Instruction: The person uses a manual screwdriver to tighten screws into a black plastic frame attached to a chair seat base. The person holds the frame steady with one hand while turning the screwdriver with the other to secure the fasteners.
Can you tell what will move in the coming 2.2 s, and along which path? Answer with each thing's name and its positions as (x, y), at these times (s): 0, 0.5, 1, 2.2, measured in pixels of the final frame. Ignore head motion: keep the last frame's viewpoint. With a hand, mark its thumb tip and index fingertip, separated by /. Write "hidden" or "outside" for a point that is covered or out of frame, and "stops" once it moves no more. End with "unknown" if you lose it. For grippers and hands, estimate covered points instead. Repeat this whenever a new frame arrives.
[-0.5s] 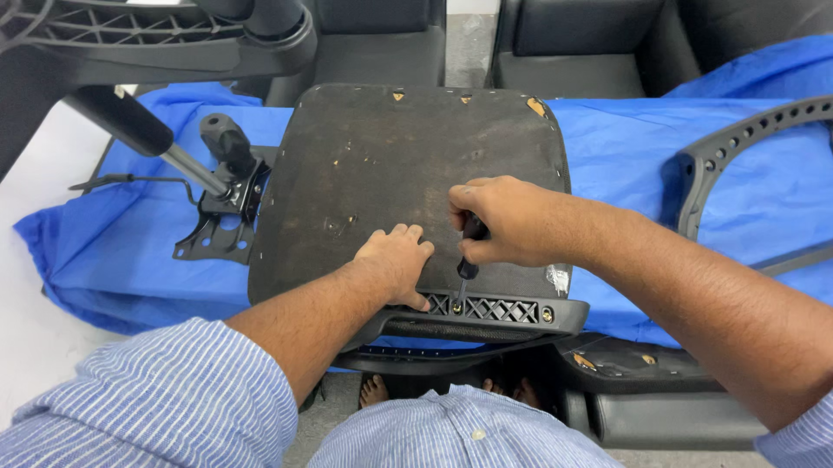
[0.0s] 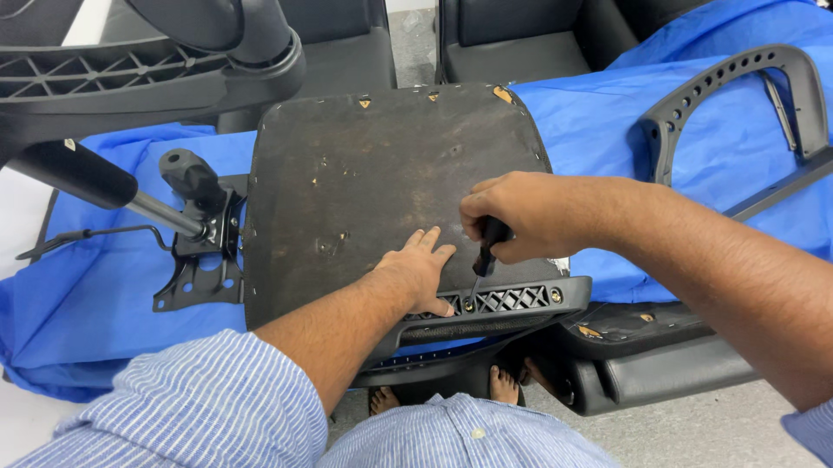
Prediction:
right hand: (500, 256)/(478, 236) (487, 259)/(474, 235) (475, 248)/(476, 232) (466, 262)/(479, 236)

